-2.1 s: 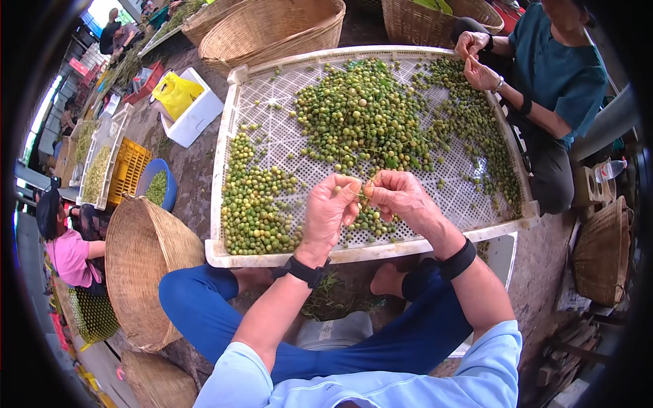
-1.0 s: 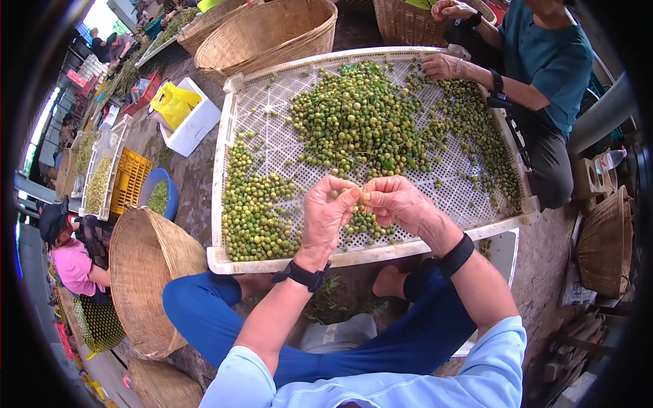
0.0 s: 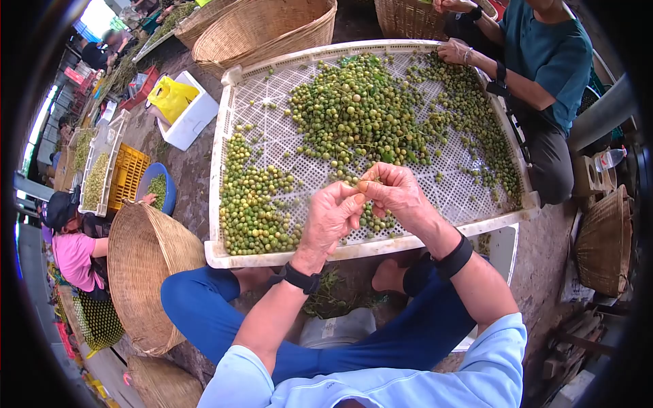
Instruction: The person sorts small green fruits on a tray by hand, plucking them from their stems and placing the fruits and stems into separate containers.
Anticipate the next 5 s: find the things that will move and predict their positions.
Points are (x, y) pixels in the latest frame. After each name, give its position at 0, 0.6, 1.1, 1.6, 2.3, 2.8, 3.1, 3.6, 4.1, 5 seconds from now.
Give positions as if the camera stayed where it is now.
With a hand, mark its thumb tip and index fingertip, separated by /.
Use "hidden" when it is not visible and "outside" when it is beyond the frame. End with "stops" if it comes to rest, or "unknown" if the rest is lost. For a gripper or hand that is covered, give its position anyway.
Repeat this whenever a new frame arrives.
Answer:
small green fruit sprig: (358, 186) (330, 218) (277, 223) hidden hidden hidden hidden hidden hidden hidden
small green fruit sprig: hidden hidden hidden hidden hidden (403, 135) (368, 164) (352, 194) (337, 200) (338, 201)
left hand: (361, 195)/(360, 197) (342, 217)/(344, 217) (254, 202)/(282, 203) (277, 210)/(280, 209) (328, 190)/(329, 191) (339, 187)/(342, 190) (358, 168)/(362, 165) (343, 184)/(350, 181) (327, 186)/(338, 192) (324, 202)/(331, 200)
right hand: (362, 184)/(365, 189) (358, 197)/(360, 193) (329, 291)/(320, 283) (348, 305)/(335, 295) (381, 136)/(382, 136) (406, 130)/(406, 132) (375, 165)/(380, 176) (358, 186)/(362, 198) (344, 205)/(346, 211) (342, 191)/(347, 202)

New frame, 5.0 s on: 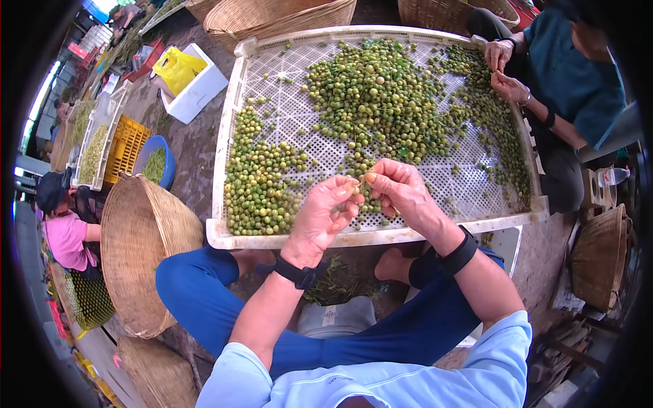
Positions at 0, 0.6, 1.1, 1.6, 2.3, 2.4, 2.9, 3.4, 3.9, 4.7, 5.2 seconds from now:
small green fruit sprig: (362, 184) (356, 182) (356, 185) (357, 193) (345, 217) (342, 210) (345, 205) (355, 188) (360, 302) hidden hidden
left hand: (347, 184)/(353, 182) (357, 183)/(357, 180) (358, 190)/(357, 186) (344, 203)/(345, 197) (342, 219)/(339, 218) (335, 215)/(334, 214) (341, 215)/(341, 218) (337, 253)/(336, 250) (253, 195)/(254, 188) (287, 184)/(283, 182) (341, 286)/(342, 282)
right hand: (368, 173)/(372, 186) (365, 170)/(366, 183) (363, 174)/(367, 188) (362, 181)/(367, 195) (344, 216)/(357, 224) (340, 212)/(351, 222) (343, 193)/(345, 201) (358, 184)/(354, 188) (376, 319)/(366, 300) (328, 322)/(321, 310) (396, 177)/(392, 169)

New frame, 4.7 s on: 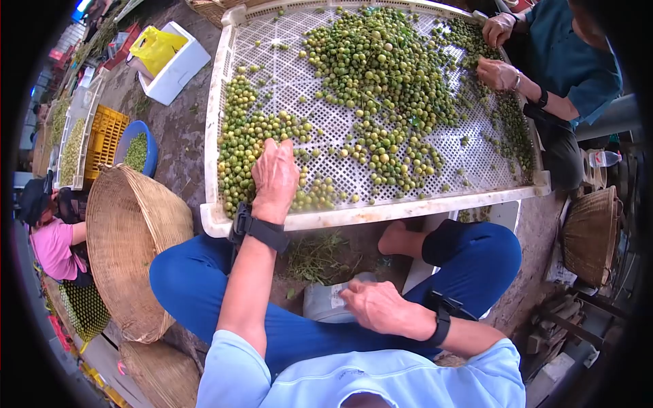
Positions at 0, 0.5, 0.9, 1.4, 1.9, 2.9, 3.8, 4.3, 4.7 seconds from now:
left hand: (290, 157)/(286, 156) (363, 267)/(363, 263) (379, 238)/(387, 229) (385, 165)/(379, 160) (372, 166)/(374, 170) (362, 267)/(363, 258) (332, 160)/(330, 158) (339, 160)/(341, 146) (346, 152)/(342, 142)
right hand: (350, 307)/(341, 295) (411, 147)/(407, 139) (407, 143)/(406, 139) (405, 159)/(402, 160) (423, 167)/(414, 160) (397, 161)/(403, 161) (380, 208)/(367, 194) (380, 169)/(376, 162) (395, 139)/(393, 137)

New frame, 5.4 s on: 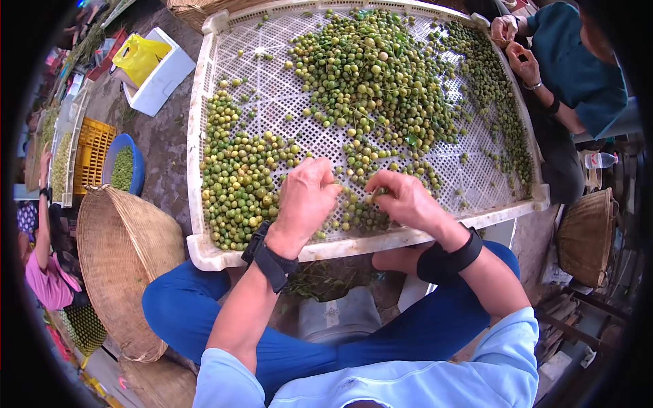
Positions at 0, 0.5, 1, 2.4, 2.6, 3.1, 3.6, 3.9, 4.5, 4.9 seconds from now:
small green fruit with stem: hidden hidden hidden hidden hidden hidden hidden hidden (313, 223) (322, 234)
left hand: (335, 186)/(324, 184) (341, 188)/(331, 189) (321, 244)/(328, 238) (300, 301)/(303, 280) (301, 268)/(300, 257) (332, 206)/(321, 206) (280, 198)/(277, 201) (276, 199)/(273, 201) (309, 272)/(307, 262) (323, 243)/(322, 250)
right hand: (380, 199)/(372, 190) (381, 182)/(383, 182) (384, 183)/(386, 180) (363, 269)/(364, 269) (353, 279)/(353, 280) (377, 242)/(375, 234) (363, 218)/(370, 215) (331, 231)/(331, 227) (316, 224)/(319, 220) (330, 235)/(335, 236)

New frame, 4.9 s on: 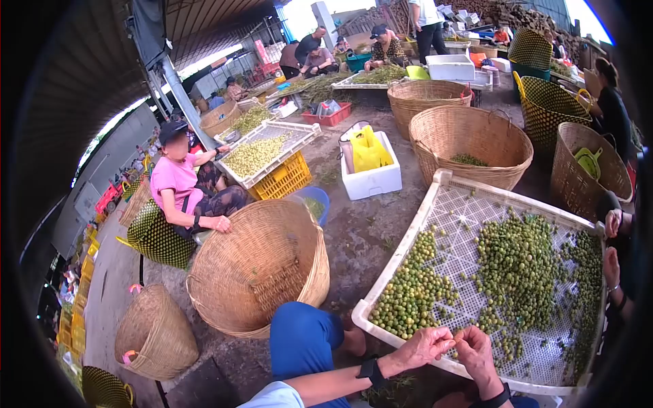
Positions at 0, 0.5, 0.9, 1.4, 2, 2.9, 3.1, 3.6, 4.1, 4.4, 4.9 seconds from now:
left hand: (454, 341)/(448, 346) (446, 337)/(447, 329) (475, 341)/(479, 336) (461, 332)/(463, 326) (459, 348)/(463, 344) (441, 366)/(429, 361) (423, 383)/(424, 378) (461, 357)/(467, 353) (465, 355)/(464, 351) (457, 346)/(456, 343) (479, 345)/(477, 343)
right hand: (457, 341)/(458, 343) (430, 396)/(429, 390) (502, 351)/(502, 349) (485, 358)/(489, 357) (491, 353)/(494, 350) (447, 390)/(453, 394) (465, 370)/(466, 367) (518, 343)/(519, 343) (501, 355)/(502, 351) (503, 355)/(503, 351) (494, 356)/(495, 353)

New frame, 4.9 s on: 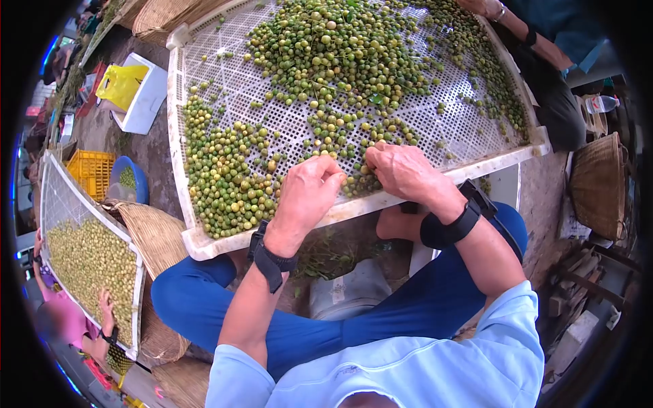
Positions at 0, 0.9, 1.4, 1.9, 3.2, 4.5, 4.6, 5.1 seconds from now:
small green fruit with stem: hidden (354, 175) (335, 194) (317, 199) hidden hidden hidden hidden
left hand: (340, 175)/(336, 174) (350, 175)/(353, 175) (325, 187)/(333, 196) (312, 199)/(317, 207) (343, 186)/(342, 182) (325, 176)/(327, 170) (318, 177)/(318, 173) (336, 216)/(326, 219)
right hand: (380, 168)/(378, 163) (359, 178)/(360, 168) (339, 196)/(340, 192) (350, 182)/(349, 180) (372, 147)/(374, 142) (369, 216)/(366, 212) (371, 166)/(371, 163) (365, 142)/(365, 138)

